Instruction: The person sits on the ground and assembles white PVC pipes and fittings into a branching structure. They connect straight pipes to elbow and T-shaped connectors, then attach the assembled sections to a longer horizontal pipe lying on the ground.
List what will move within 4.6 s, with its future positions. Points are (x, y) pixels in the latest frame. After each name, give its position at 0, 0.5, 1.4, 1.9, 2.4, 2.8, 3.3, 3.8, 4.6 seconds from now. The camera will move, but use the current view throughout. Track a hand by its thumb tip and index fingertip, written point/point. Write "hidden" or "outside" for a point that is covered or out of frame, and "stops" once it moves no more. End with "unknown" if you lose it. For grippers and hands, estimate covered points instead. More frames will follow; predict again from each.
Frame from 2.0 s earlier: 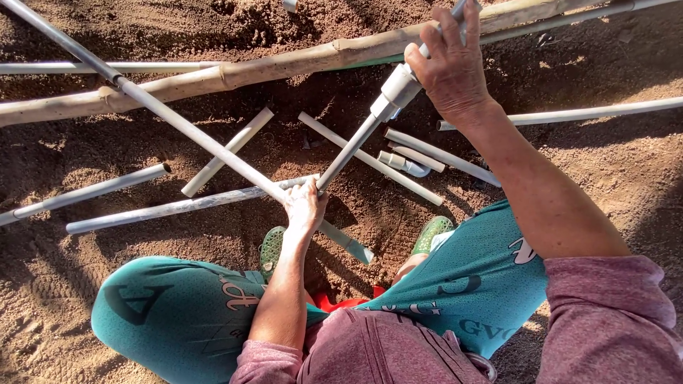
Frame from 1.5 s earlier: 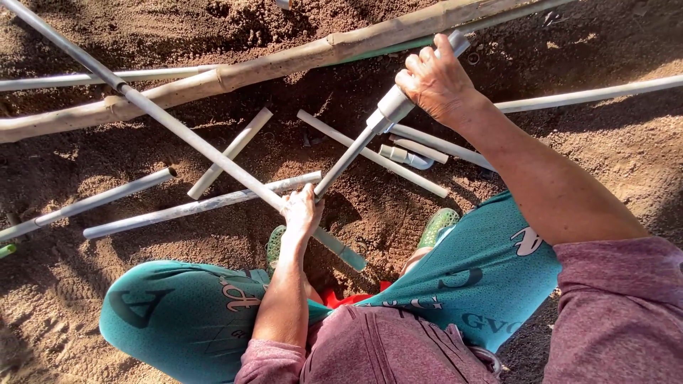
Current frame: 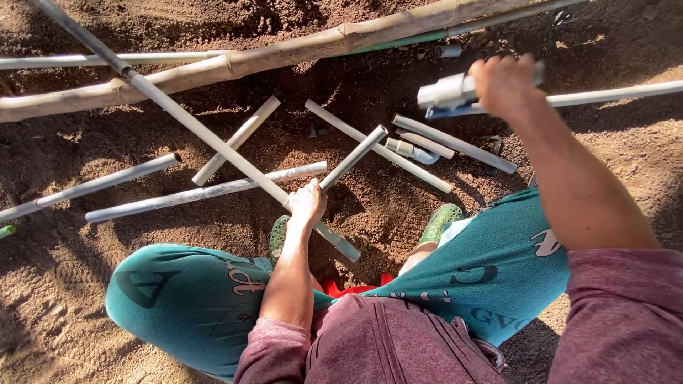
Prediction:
PVC valve assembly with blue handle: (464, 89) (374, 182) stops
gray PVC elbow with coupler: (411, 150) (411, 150) (411, 150) (402, 158) (400, 158) (414, 104) (416, 98) (417, 97) (396, 76)
right hand: (490, 96)/(493, 82) (380, 187)/(385, 182) (388, 161)/(392, 157) (403, 161)/(407, 154) (403, 159)/(404, 156) (407, 107)/(412, 100) (418, 96)/(420, 89) (429, 75)/(408, 80) (385, 66)/(389, 64)

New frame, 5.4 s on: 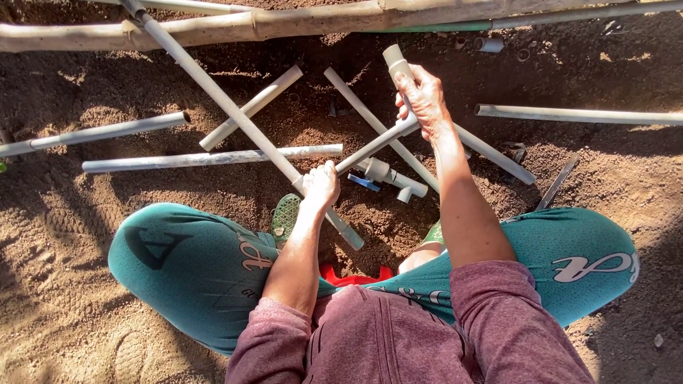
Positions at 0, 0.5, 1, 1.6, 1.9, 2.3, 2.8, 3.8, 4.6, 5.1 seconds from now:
long PVC pipe with T-branch: (222, 100) (233, 112) (237, 121) (233, 118) (235, 120) (241, 103) (243, 79) (244, 84) (277, 92) (267, 93)
gray PVC elbow with coupler: (403, 83) (395, 95) (392, 95) (390, 100) (378, 103) (354, 86) (341, 85) (358, 126) (353, 139) (355, 142)
left hand: (331, 169)/(330, 175) (350, 171)/(339, 165) (357, 164)/(346, 164) (358, 167)/(351, 163) (360, 165)/(358, 164) (365, 147)/(365, 150) (380, 126)/(374, 119) (373, 137)/(367, 125) (325, 99)/(341, 86) (354, 125)/(360, 100)
right hand: (396, 75)/(394, 69) (388, 85)/(387, 75) (385, 89)/(386, 78) (398, 82)/(383, 86) (380, 92)/(369, 89) (360, 90)/(341, 64) (357, 85)/(347, 92) (408, 137)/(390, 114) (403, 132)/(382, 118) (399, 124)/(387, 109)

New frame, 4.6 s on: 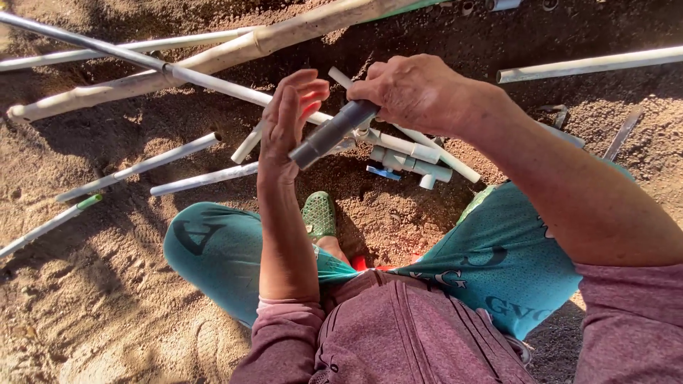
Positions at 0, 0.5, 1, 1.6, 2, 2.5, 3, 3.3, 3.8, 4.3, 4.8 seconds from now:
long PVC pipe with T-branch: (256, 97) (253, 99) (246, 102) (232, 95) (242, 95) (250, 108) (246, 99) (235, 101) (229, 107) (226, 107) (232, 105)
gray PVC elbow with coupler: (336, 128) (344, 130) (352, 118) (350, 97) (359, 78) (342, 59) (348, 53) (348, 53) (352, 41) (352, 39) (355, 10)
left hand: (291, 96)/(314, 79) (332, 114)/(338, 88) (389, 105)/(388, 77) (372, 55)/(381, 49) (354, 44)/(365, 29) (360, 42)/outside (355, 13)/outside outside (334, 31)/(329, 28) (361, 30)/(360, 26) (361, 25)/(358, 26)
right hand: (388, 112)/(364, 101) (386, 103)/(371, 91) (381, 96)/(372, 79) (367, 54)/(353, 48) (381, 42)/(366, 25) (400, 35)/(409, 23) (353, 53)/(349, 24) (340, 51)/(346, 9) (355, 45)/(358, 8) (348, 68)/(358, 24) (389, 25)/outside

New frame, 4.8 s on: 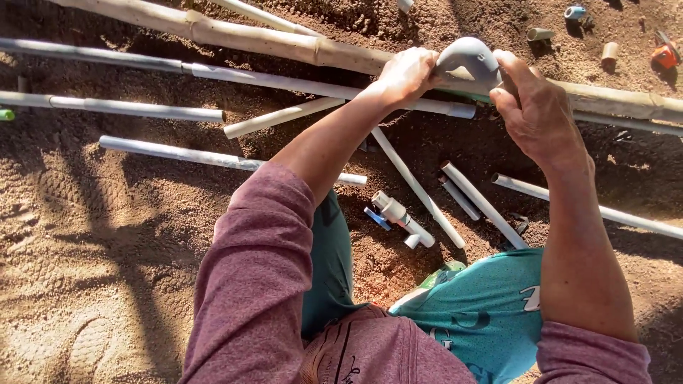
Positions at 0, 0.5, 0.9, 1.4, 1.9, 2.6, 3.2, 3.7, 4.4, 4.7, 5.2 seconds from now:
long PVC pipe with T-branch: (288, 83) (296, 85) (302, 90) (308, 92) (305, 90) (299, 86) (294, 87) (290, 86) stops
gray PVC elbow with coupler: (474, 66) (497, 58) (479, 43) (477, 31) (482, 26) (487, 13) outside outside outside outside outside
left hand: (438, 76)/(433, 76) (434, 72)/(430, 70) (431, 71)/(417, 67) (431, 66)/(419, 64) (432, 69)/(416, 63) (428, 72)/(417, 59) (429, 79)/(422, 69) (429, 79)/(425, 64) (423, 67)/(421, 68) (420, 76)/(413, 73) (434, 81)/(421, 78)
right hand: (497, 94)/(498, 59) (545, 83)/(569, 40) (575, 78)/(609, 47) (555, 82)/(573, 57) (538, 83)/(568, 44) (507, 24)/(529, 4) (478, 14)/(459, 4) (469, 13)/outside (448, 18)/outside (431, 48)/(443, 21) (450, 72)/(456, 15)

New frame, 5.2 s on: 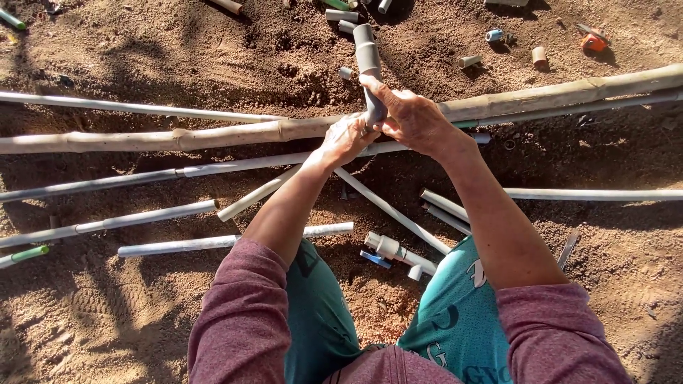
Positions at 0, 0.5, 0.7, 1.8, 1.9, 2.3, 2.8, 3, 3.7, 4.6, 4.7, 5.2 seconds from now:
long PVC pipe with T-branch: (261, 162) (265, 164) (265, 164) (266, 163) (265, 162) (264, 160) (261, 151) (266, 148) (309, 165) (294, 176) stops
gray PVC elbow with coupler: (369, 69) (371, 69) (375, 65) (369, 69) (367, 73) (361, 69) (351, 61) (353, 63) (420, 82) (443, 113) (444, 113) (446, 121)
left hand: (380, 130)/(370, 130) (376, 129)/(368, 131) (374, 127)/(367, 129) (375, 132)/(368, 127) (373, 133)/(367, 126) (331, 141)/(331, 137) (354, 149)/(350, 139) (353, 150)/(349, 140) (396, 171)/(389, 164) (403, 189)/(399, 176) (404, 190)/(400, 179) (411, 194)/(407, 184)
right hand: (383, 121)/(371, 81) (382, 121)/(371, 81) (380, 118)/(374, 73) (362, 90)/(371, 112) (362, 91)/(371, 108) (351, 96)/(361, 110) (340, 90)/(350, 101) (337, 95)/(354, 113) (411, 117)/(410, 124) (437, 142)/(433, 141) (439, 150)/(432, 149) (451, 119)/(460, 96)

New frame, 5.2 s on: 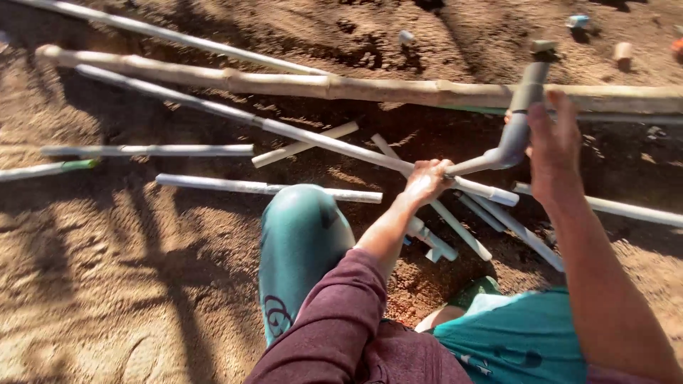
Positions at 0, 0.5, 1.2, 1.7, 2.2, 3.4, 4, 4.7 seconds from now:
gray PVC elbow with coupler: (522, 112) (513, 113) (510, 114) (481, 115) (504, 112) (481, 122) (507, 127) (508, 117)
right hand: (533, 110)/(542, 87) (498, 117)/(538, 69) (493, 117)/(537, 70) (463, 138)/(480, 81) (498, 105)/(516, 76) (480, 116)/(484, 91) (529, 94)/(552, 70) (504, 108)/(504, 77)

